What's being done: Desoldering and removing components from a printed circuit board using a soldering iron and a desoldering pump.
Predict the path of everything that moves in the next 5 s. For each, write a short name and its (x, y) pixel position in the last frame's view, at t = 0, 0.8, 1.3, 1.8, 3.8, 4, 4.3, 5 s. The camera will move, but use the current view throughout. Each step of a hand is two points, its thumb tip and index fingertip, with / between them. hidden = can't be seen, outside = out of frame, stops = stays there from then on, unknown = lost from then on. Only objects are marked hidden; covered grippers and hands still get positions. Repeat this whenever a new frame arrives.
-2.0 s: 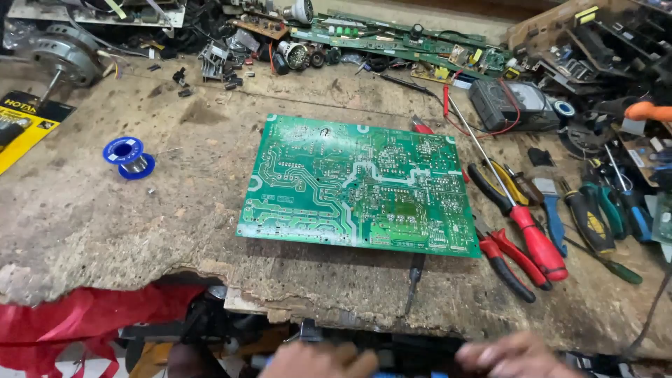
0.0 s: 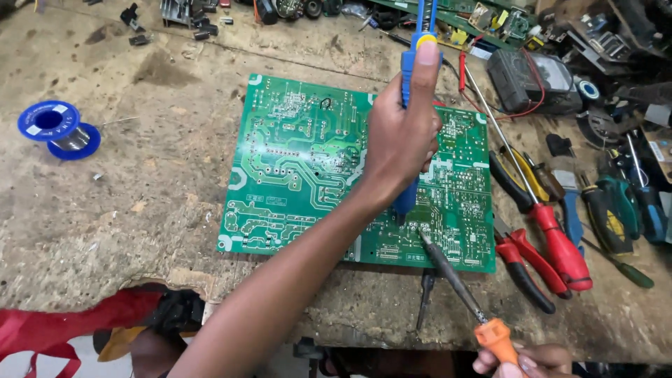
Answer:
blue desoldering pump: (417, 73) (409, 81) (406, 86) (409, 94) (395, 94) (397, 96) (400, 99) (411, 93)
orange-handled soldering iron: (491, 333) (487, 334) (477, 344) (478, 336) (484, 353) (481, 351) (475, 347) (477, 344)
left hand: (428, 58)/(433, 106) (420, 66)/(426, 110) (417, 76)/(431, 116) (422, 84)/(432, 121) (407, 81)/(422, 121) (408, 86)/(425, 123) (410, 86)/(426, 125) (420, 78)/(436, 118)
right hand: (526, 367)/(512, 351) (519, 365)/(486, 348) (500, 365)/(473, 374) (502, 370)/(511, 375) (514, 376)/outside unknown

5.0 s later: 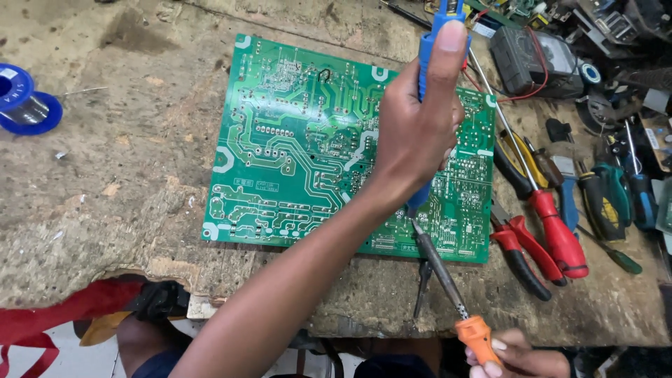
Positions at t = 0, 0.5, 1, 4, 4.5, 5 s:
blue desoldering pump: (434, 65) (441, 65) (455, 74) (457, 56) (441, 56) (434, 59)
orange-handled soldering iron: (472, 330) (467, 328) (455, 325) hidden hidden (485, 311)
left hand: (451, 44)/(456, 95) (459, 46)/(463, 97) (484, 61)/(468, 112) (493, 37)/(469, 103) (476, 36)/(460, 98) (468, 41)/(446, 101)
right hand: (492, 346)/(471, 356) (489, 344)/(467, 353) (474, 343)/(455, 348) unknown

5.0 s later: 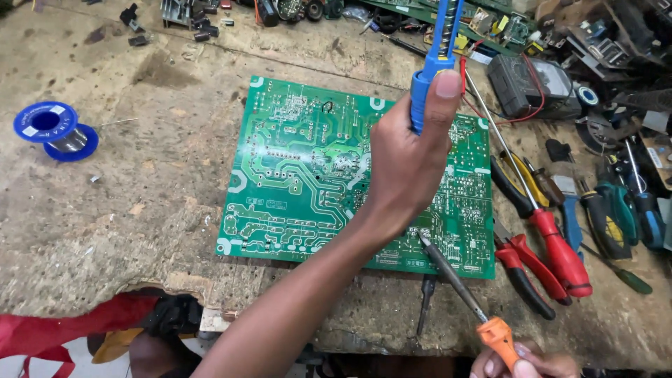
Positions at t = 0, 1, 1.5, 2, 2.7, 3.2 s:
blue desoldering pump: (426, 100) (411, 97) (402, 97) (414, 105) (414, 100) (417, 100)
orange-handled soldering iron: (494, 332) (501, 324) (503, 319) (501, 323) (505, 311) (509, 309)
left hand: (452, 88)/(440, 134) (427, 85)/(427, 134) (420, 84)/(424, 129) (437, 95)/(435, 136) (436, 91)/(431, 133) (402, 84)/(433, 124)
right hand: (523, 352)/(492, 371) (531, 365)/(531, 351) (537, 356)/(535, 343) (533, 348)/(534, 357) (539, 329)/(543, 350) (542, 329)/(547, 347)

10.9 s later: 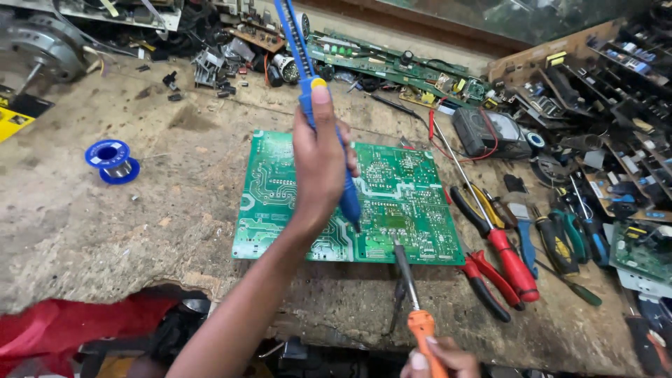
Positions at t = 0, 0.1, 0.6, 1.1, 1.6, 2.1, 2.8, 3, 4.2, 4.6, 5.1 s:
green printed circuit board: (350, 197) (350, 197) (350, 197) (350, 197) (350, 197) (350, 197) (349, 170) (363, 141) (377, 143) stops
blue desoldering pump: (318, 116) (298, 110) (214, 169) (208, 173) (206, 183) stops
orange-handled soldering iron: (420, 322) (438, 316) (605, 259) (654, 159) (640, 150) (608, 150) stops
left hand: (318, 95)/(336, 110) (313, 101)/(310, 106) (229, 175)/(200, 170) (223, 204)/(216, 189) (230, 205)/(227, 198) (229, 213)/(228, 200) (226, 217)/(221, 181) (317, 139)/(298, 92) (378, 132)/(387, 140) (378, 133)/(387, 141) (391, 137)/(392, 147)

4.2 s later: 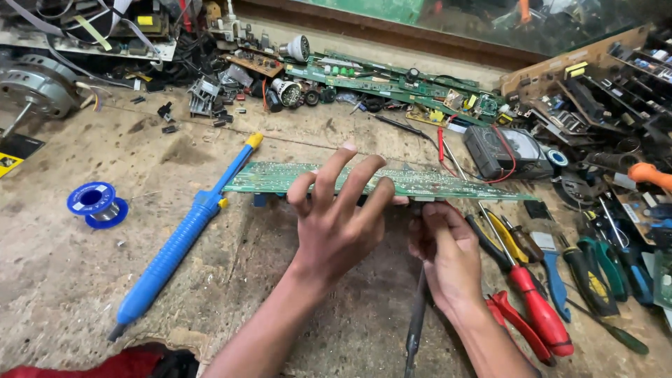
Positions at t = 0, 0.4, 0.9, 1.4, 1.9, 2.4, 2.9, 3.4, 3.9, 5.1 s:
green printed circuit board: (376, 183) (379, 184) (378, 187) (378, 188) (379, 188) (375, 222) (364, 241) stops
small black electronic component: hidden hidden hidden hidden (467, 242) (488, 253) (431, 264) hidden hidden hidden
left hand: (374, 179)/(385, 187) (374, 180)/(386, 190) (389, 187)/(392, 197) (388, 189)/(392, 196) (383, 187)/(392, 198) (388, 272)/(410, 259) (425, 320)/(404, 277) (367, 247)/(354, 246) (210, 132)/(198, 142) (310, 319)/(317, 311)
right hand: (428, 211)/(425, 214) (429, 212)/(427, 216) (436, 217)/(432, 219) (431, 223)/(427, 223) (466, 254)/(462, 259) (485, 260)/(487, 270) (427, 273)/(433, 277) (423, 278)/(422, 262) (430, 246)/(425, 244) (437, 280)/(438, 231)

